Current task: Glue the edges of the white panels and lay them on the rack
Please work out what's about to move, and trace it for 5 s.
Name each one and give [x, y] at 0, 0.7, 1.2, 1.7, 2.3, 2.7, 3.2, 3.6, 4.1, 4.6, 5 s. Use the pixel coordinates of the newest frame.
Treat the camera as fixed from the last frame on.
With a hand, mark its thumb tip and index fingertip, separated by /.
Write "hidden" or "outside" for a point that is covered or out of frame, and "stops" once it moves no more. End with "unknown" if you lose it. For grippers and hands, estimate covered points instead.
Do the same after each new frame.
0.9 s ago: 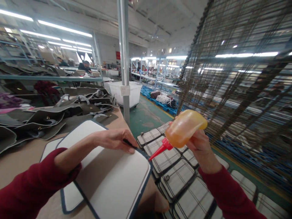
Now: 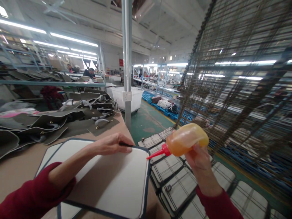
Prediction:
glue bottle with red nozzle: [185, 140] [180, 142] [180, 145] [180, 146] [180, 144] [175, 139] [169, 135] [165, 136] [163, 138] [163, 141] [163, 143]
white panel with dark trim: [105, 178] [102, 179] [103, 176] [102, 175] [102, 176] [109, 172] [110, 171] [109, 173] [107, 175] [110, 171] [114, 166]
left hand: [134, 151]/[132, 156] [132, 148]/[131, 154] [130, 145]/[130, 150] [127, 141]/[126, 147] [121, 139]/[122, 140] [119, 136]/[116, 139] [117, 137]/[113, 140] [116, 137]/[113, 140] [116, 134]/[112, 137] [118, 131]/[117, 130] [118, 128]/[119, 127]
right hand: [194, 140]/[190, 131] [188, 142]/[185, 135] [188, 146]/[182, 135] [188, 148]/[182, 133] [186, 146]/[190, 133] [180, 140]/[184, 131] [173, 136]/[177, 129] [169, 137]/[172, 131] [168, 139]/[170, 132] [167, 142]/[169, 133] [168, 144]/[168, 134]

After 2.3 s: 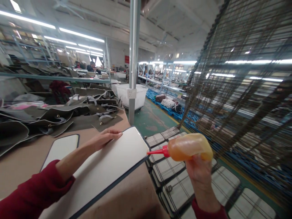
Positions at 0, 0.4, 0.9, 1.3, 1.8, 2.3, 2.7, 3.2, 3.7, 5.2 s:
glue bottle with red nozzle: [187, 147] [181, 141] [175, 137] [171, 138] [168, 140] [168, 143] [168, 146] [168, 148] [165, 150] [167, 158]
white panel with dark trim: [104, 174] [111, 170] [112, 169] [111, 171] [109, 173] [112, 169] [116, 164] [118, 156] [116, 151] hidden
left hand: [125, 137]/[125, 138] [123, 134]/[120, 137] [120, 135]/[116, 138] [120, 135]/[116, 137] [120, 132]/[116, 134] [121, 129]/[121, 128] [122, 126]/[123, 124] [119, 123]/[121, 122] [116, 123]/[118, 123] unknown
right hand: [194, 150]/[198, 136] [187, 143]/[191, 134] [179, 138]/[183, 131] [175, 139]/[178, 133] [173, 141]/[176, 134] [173, 145]/[175, 135] [174, 147]/[174, 136] [174, 150]/[174, 137] [173, 153]/[171, 138] [172, 160]/[179, 150]

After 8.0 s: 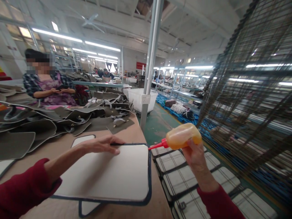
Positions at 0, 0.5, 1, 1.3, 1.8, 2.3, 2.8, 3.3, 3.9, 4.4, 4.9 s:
glue bottle with red nozzle: [182, 136] [183, 144] [186, 151] [187, 153] [187, 154] [189, 156] [186, 153] [180, 152] [177, 153] [177, 154] [176, 158]
white panel with dark trim: [107, 172] [107, 173] [103, 174] [101, 172] [98, 174] [100, 176] [110, 175] [115, 175] [120, 175] [123, 173] [125, 167]
left hand: [119, 153]/[125, 149] [120, 153]/[129, 152] [119, 154]/[131, 146] [118, 152]/[128, 148] [115, 151]/[125, 148] [116, 148]/[125, 144] [120, 149]/[128, 145] [124, 149]/[129, 145] [127, 145]/[128, 145] [129, 141]/[129, 142] [129, 138]/[127, 140]
right hand: [187, 137]/[187, 127] [192, 146]/[188, 133] [197, 155]/[191, 139] [196, 157]/[191, 139] [197, 159]/[193, 140] [195, 159]/[198, 147] [191, 155]/[196, 146] [184, 153]/[189, 143] [181, 155]/[186, 142] [182, 157]/[184, 144] [182, 161]/[181, 147]

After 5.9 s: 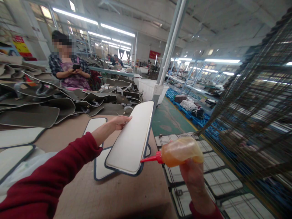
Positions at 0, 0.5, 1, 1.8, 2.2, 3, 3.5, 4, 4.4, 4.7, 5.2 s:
glue bottle with red nozzle: [180, 152] [180, 152] [192, 135] [184, 141] [183, 147] [190, 133] [192, 125] [193, 126] [192, 137] [183, 154] [214, 180]
white panel with dark trim: [133, 137] [130, 131] [135, 133] [136, 137] [135, 132] [137, 140] [144, 145] [146, 145] [147, 145] [153, 148] [177, 166]
left hand: [136, 120]/[132, 120] [130, 115]/[129, 116] [133, 116]/[130, 117] [140, 117]/[135, 117] [135, 116]/[132, 116] [138, 119]/[135, 119] [147, 128]/[149, 123] [150, 127]/[152, 123] [152, 129]/[155, 125] [157, 132]/[159, 127] [185, 147]/[185, 142]
right hand: [186, 155]/[185, 141] [186, 154]/[187, 144] [197, 138]/[197, 130] [190, 143]/[190, 133] [190, 149]/[190, 137] [198, 133]/[199, 128] [197, 126]/[203, 122] [198, 128]/[205, 125] [193, 141]/[200, 137] [191, 155]/[196, 146] [220, 179]/[228, 167]

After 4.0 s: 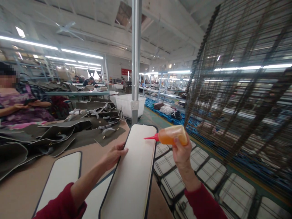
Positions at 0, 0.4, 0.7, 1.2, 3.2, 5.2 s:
glue bottle with red nozzle: [171, 136] [173, 146] [171, 166] [202, 182] hidden hidden
white panel with dark trim: [132, 172] [134, 173] [140, 173] [160, 181] [169, 167] [174, 137]
left hand: [132, 150]/[135, 143] [135, 150]/[138, 144] [141, 152]/[143, 145] [171, 158]/[170, 152] [162, 169]/[162, 169] [178, 140]/[176, 139]
right hand: [175, 137]/[180, 131] [174, 150]/[180, 143] [177, 165]/[180, 153] [206, 178]/[208, 163] unknown

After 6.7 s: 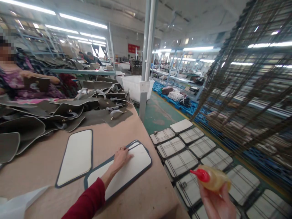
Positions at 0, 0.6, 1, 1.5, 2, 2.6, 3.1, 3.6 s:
glue bottle with red nozzle: [212, 179] [225, 187] [239, 185] outside outside [288, 188] [266, 175] [264, 181]
white panel with dark trim: [120, 170] [117, 176] [118, 172] [116, 176] [114, 177] [112, 176] [115, 178] [114, 176]
left hand: [131, 154]/[129, 153] [133, 158]/[130, 152] [144, 158]/[144, 155] [175, 192]/[168, 188] [188, 213]/[173, 212] [179, 199]/[169, 197] [167, 181]/[160, 179] [162, 171]/[156, 172]
right hand: [225, 179]/[211, 171] [244, 191]/[226, 179] [264, 189]/[244, 173] outside outside outside/[273, 150] outside/[258, 145] outside/[262, 160]

